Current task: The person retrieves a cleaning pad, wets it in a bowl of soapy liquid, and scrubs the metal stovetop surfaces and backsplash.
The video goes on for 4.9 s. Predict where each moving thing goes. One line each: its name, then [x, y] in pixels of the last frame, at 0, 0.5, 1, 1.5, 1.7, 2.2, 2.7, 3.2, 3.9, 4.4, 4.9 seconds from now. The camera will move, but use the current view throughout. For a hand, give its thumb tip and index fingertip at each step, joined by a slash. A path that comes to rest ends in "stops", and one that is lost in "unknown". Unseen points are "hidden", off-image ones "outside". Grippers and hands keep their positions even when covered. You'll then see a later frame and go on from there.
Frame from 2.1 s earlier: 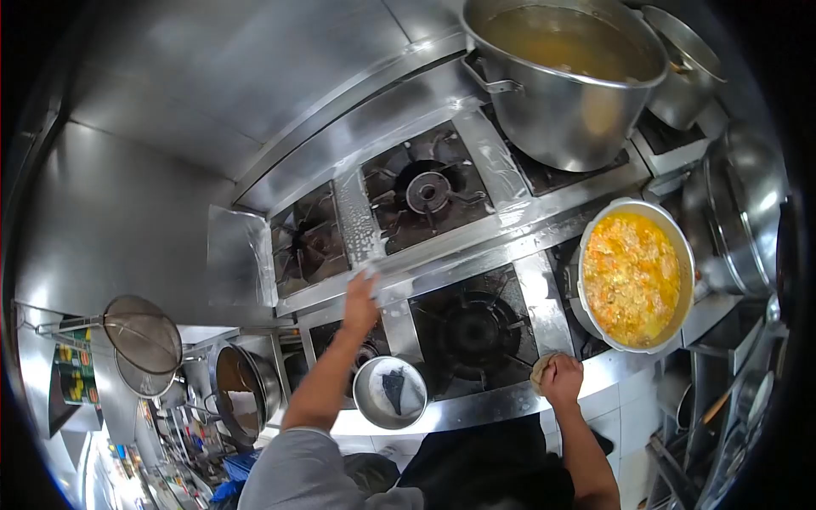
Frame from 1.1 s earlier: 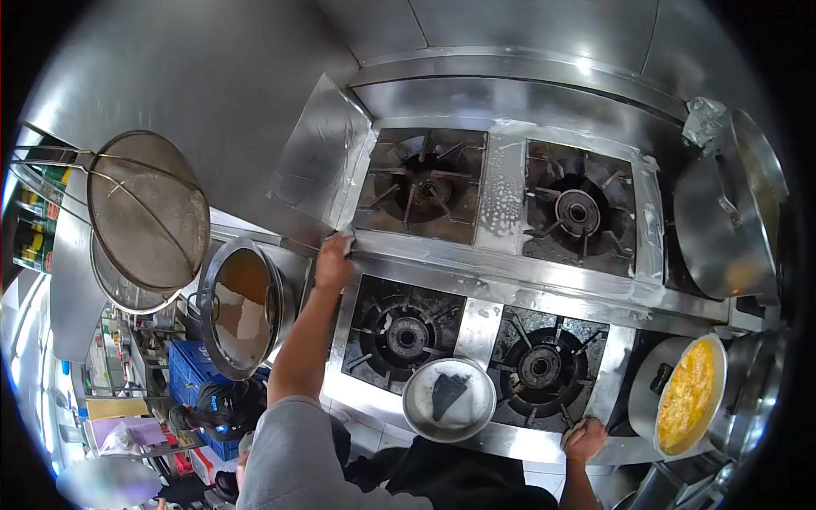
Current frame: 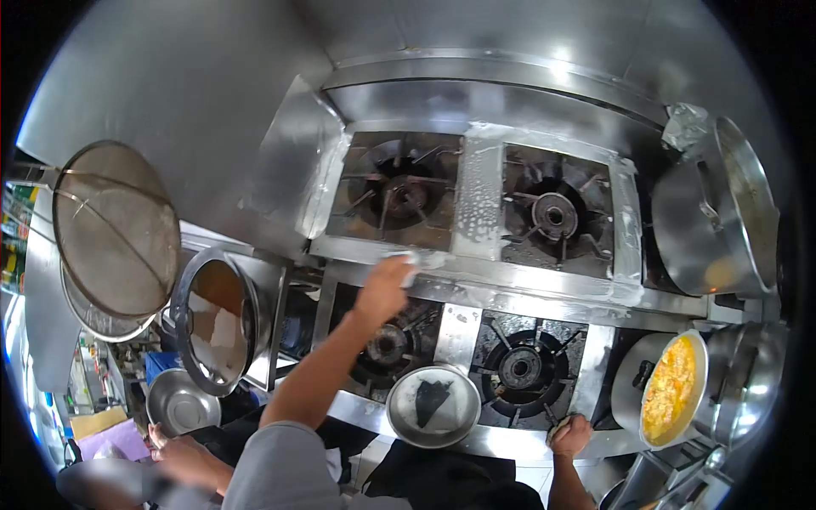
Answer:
soapy scouring pad: [403, 265] [475, 220] [481, 221] [485, 200] [477, 172] [529, 135] [561, 145] [605, 158] [538, 136] [504, 132] [517, 133]
left hand: [398, 288]/[414, 268] [479, 246]/[484, 229] [479, 250]/[495, 231] [478, 230]/[495, 210] [470, 196]/[484, 185] [519, 147]/[538, 146] [550, 152]/[564, 153] [588, 162]/[602, 165] [531, 146]/[542, 143] [486, 140]/[509, 140] [511, 144]/[527, 140]

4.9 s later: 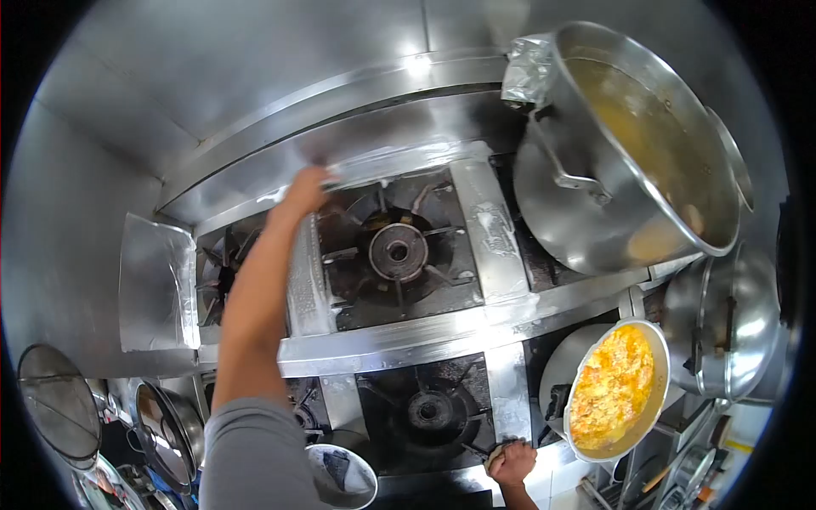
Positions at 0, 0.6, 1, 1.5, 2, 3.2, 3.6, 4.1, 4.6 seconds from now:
soapy scouring pad: [328, 178] [479, 196] [480, 216] [486, 202] [475, 151] [499, 223] [507, 255] [479, 221] [493, 274]
left hand: [325, 193]/[341, 180] [479, 219]/[493, 205] [492, 229]/[491, 219] [487, 218]/[487, 214] [473, 176]/[474, 173] [504, 244]/[505, 237] [501, 270]/[504, 267] [490, 250]/[492, 243] [504, 303]/[511, 284]

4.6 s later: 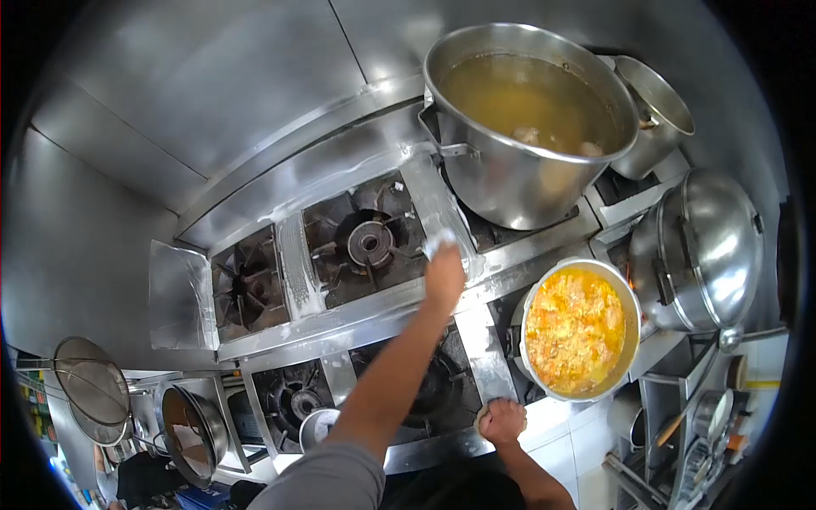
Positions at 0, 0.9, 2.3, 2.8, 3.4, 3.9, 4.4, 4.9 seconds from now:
soapy scouring pad: [440, 244] [464, 271] [315, 338] [356, 327] [330, 429] [297, 402] [463, 276] [496, 280]
left hand: [454, 266]/[457, 250] [465, 301]/[470, 274] [304, 330]/[312, 334] [352, 316]/[360, 317] [358, 446]/[352, 436] [295, 408]/[298, 390] [456, 298]/[474, 275] [478, 299]/[501, 291]

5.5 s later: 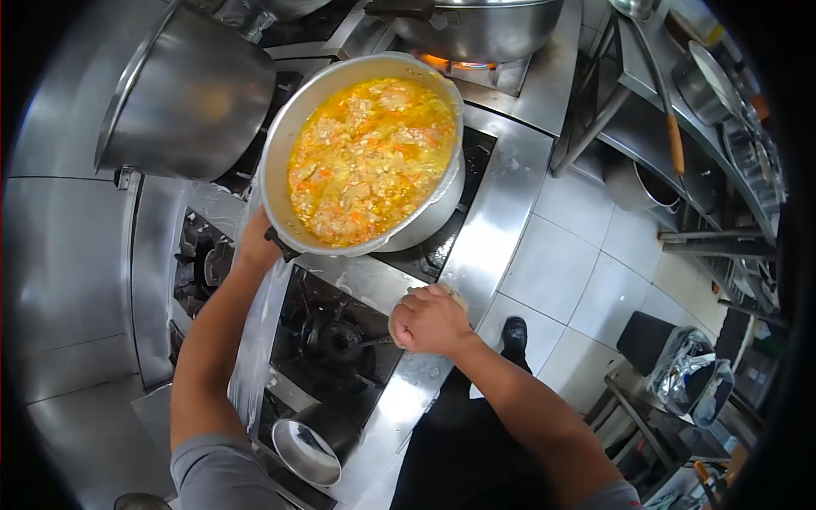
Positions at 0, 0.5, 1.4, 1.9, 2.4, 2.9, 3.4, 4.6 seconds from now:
soapy scouring pad: [263, 215] [264, 223] [255, 257] [243, 302] [224, 355] [224, 411] [302, 438] [140, 152]
beige rag: [399, 326] [400, 326] [398, 330] [398, 337] [390, 337] [395, 336] [383, 344] [409, 317]
left hand: [289, 229]/[294, 219] [275, 258]/[277, 244] [264, 287]/[269, 270] [255, 324]/[257, 311] [240, 370]/[226, 351] [237, 425]/[221, 409] [318, 444]/[302, 428] [142, 163]/[139, 157]
right hand: [404, 324]/[410, 320] [401, 324]/[409, 323] [403, 327]/[407, 323] [403, 329]/[409, 330] [392, 324]/[398, 323] [392, 319]/[397, 320] [376, 332]/[389, 335] [404, 334]/[410, 328]

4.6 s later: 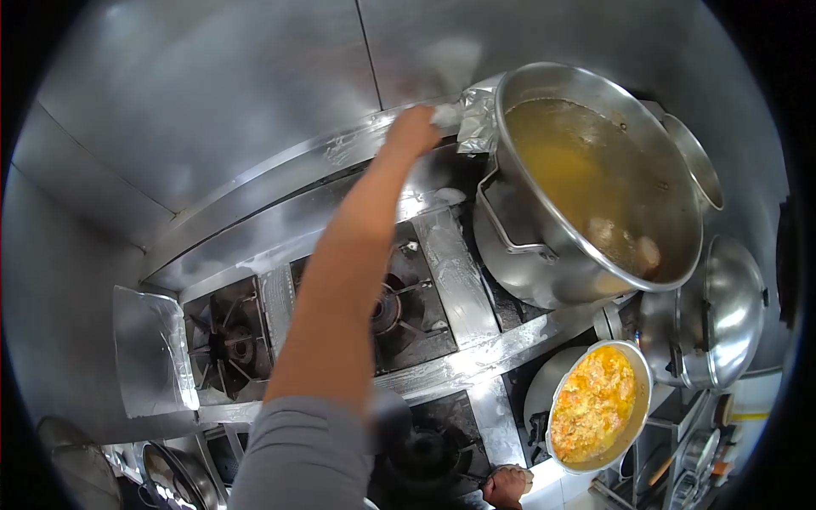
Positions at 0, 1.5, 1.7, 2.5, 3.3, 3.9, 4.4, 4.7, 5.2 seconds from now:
soapy scouring pad: [444, 117] hidden hidden [378, 125] [335, 160] [170, 279] [182, 284] [189, 286] [186, 291]

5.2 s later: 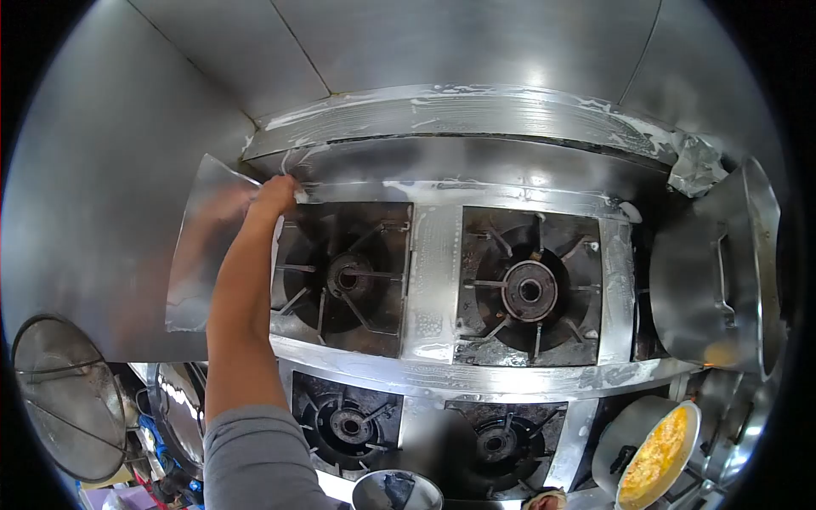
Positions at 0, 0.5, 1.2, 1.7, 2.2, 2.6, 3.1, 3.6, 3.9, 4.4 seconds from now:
soapy scouring pad: [297, 191] [382, 191] [395, 190] [460, 192] [579, 198] [654, 175] [658, 176] [642, 174] [641, 178] [639, 200]
left hand: [295, 200]/[307, 190] [358, 198]/[374, 191] [387, 202]/[409, 196] [458, 204]/[475, 195] [567, 213]/[582, 202] [632, 196]/[648, 191] [635, 201]/[646, 193] [620, 199]/[633, 190] [621, 200]/[631, 192] [619, 214]/[620, 206]

